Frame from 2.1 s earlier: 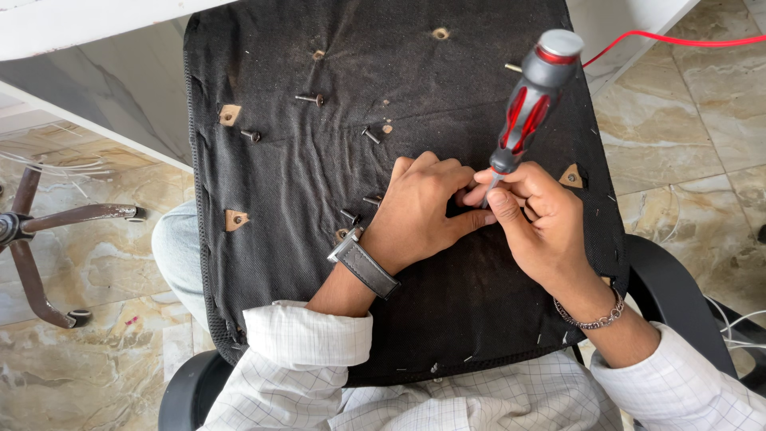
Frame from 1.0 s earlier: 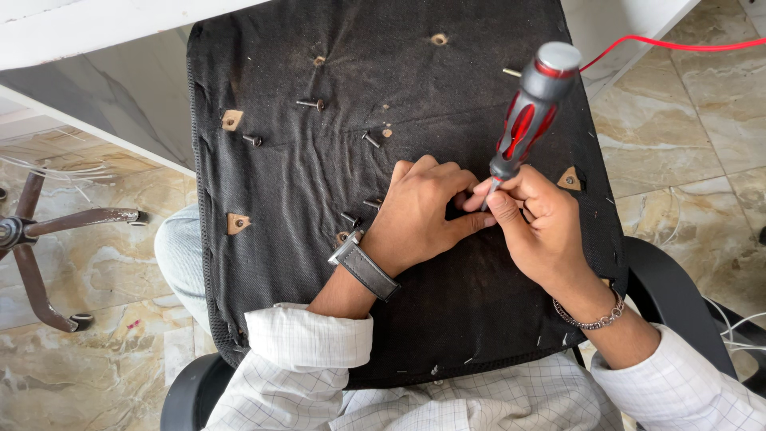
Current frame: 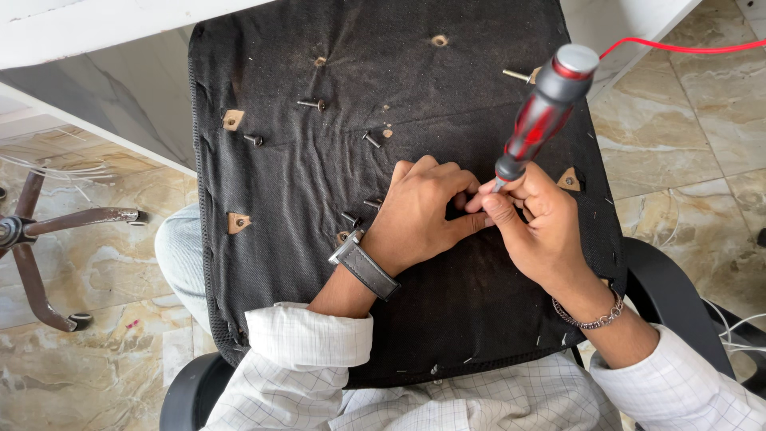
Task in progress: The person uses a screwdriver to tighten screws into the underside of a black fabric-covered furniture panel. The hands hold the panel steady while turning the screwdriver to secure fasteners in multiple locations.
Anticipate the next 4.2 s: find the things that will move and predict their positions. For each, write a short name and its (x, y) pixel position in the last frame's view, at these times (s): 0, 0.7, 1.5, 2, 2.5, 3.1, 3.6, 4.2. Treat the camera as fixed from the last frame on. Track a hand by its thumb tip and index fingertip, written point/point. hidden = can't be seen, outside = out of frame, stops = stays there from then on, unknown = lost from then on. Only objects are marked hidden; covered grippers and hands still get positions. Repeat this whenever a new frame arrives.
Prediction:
red and grey screwdriver: (540, 121) (515, 118) (542, 132) (548, 111) (543, 131) (532, 120) (541, 114) (528, 107)

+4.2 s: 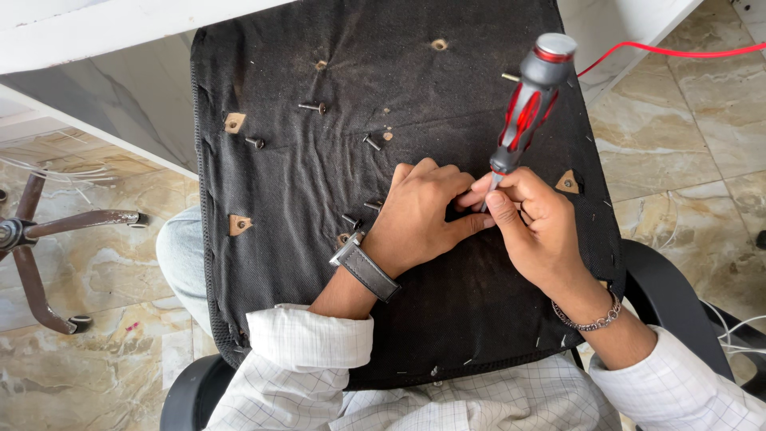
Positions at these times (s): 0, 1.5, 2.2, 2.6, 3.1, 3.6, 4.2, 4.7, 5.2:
red and grey screwdriver: (527, 110) (551, 132) (552, 140) (547, 138) (552, 132) (561, 130) (553, 121) (555, 121) (526, 124)
left hand: (493, 224)/(475, 201) (483, 227)/(478, 201) (478, 232)/(470, 208) (477, 230)/(466, 210) (479, 231)/(471, 207) (479, 230)/(473, 203) (481, 229)/(466, 210) stops

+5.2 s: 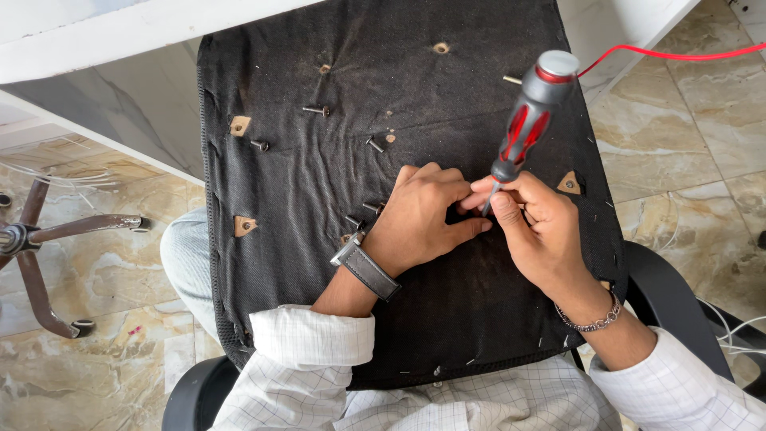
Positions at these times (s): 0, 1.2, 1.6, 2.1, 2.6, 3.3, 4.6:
red and grey screwdriver: (528, 126) (547, 122) (537, 118) (538, 123) (564, 131) (554, 125) (553, 133)

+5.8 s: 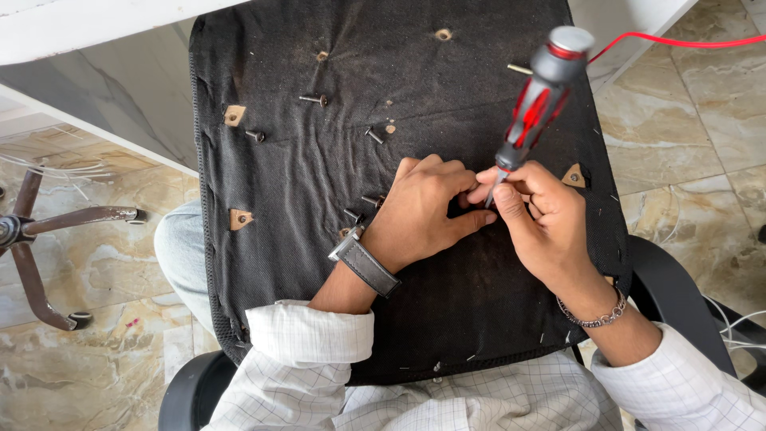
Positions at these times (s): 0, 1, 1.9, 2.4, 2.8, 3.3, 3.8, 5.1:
red and grey screwdriver: (535, 105) (589, 122) (600, 235) (602, 231) (591, 233) (603, 228) (637, 221) (611, 229)
black screw: (372, 200) (372, 200) (456, 176) (459, 176) (462, 176) (467, 188) (476, 191) (458, 189)
left hand: (492, 220)/(475, 200) (366, 231)/(353, 196) (446, 177)/(444, 172) (462, 181)/(471, 168) (450, 170)/(464, 165) (459, 192)/(485, 164) (476, 221)/(488, 186) (453, 207)/(458, 181)
right hand: (495, 189)/(486, 182) (495, 186)/(501, 181) (498, 184)/(501, 192) (500, 183)/(505, 190) (491, 187)/(499, 193) (496, 185)/(502, 192) (529, 177)/(534, 186) (502, 186)/(511, 196)

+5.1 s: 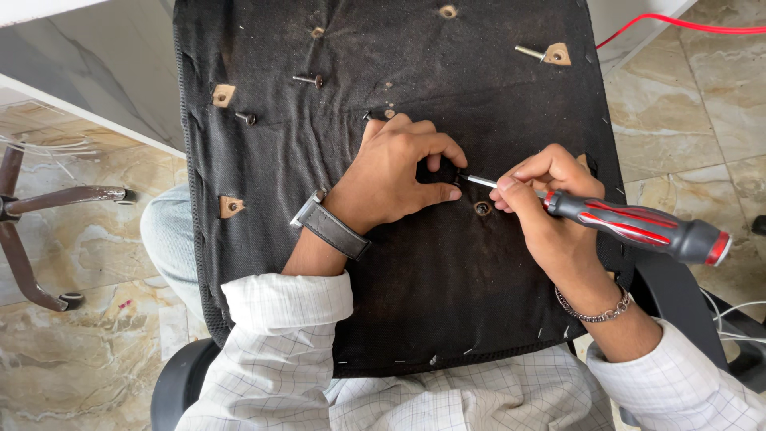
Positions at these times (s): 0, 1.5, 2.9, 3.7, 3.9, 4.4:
left hand: (454, 197)/(459, 170) (453, 196)/(458, 169) (457, 197)/(457, 168) (474, 166)/(462, 172) (468, 166)/(461, 163) (460, 198)/(467, 171)

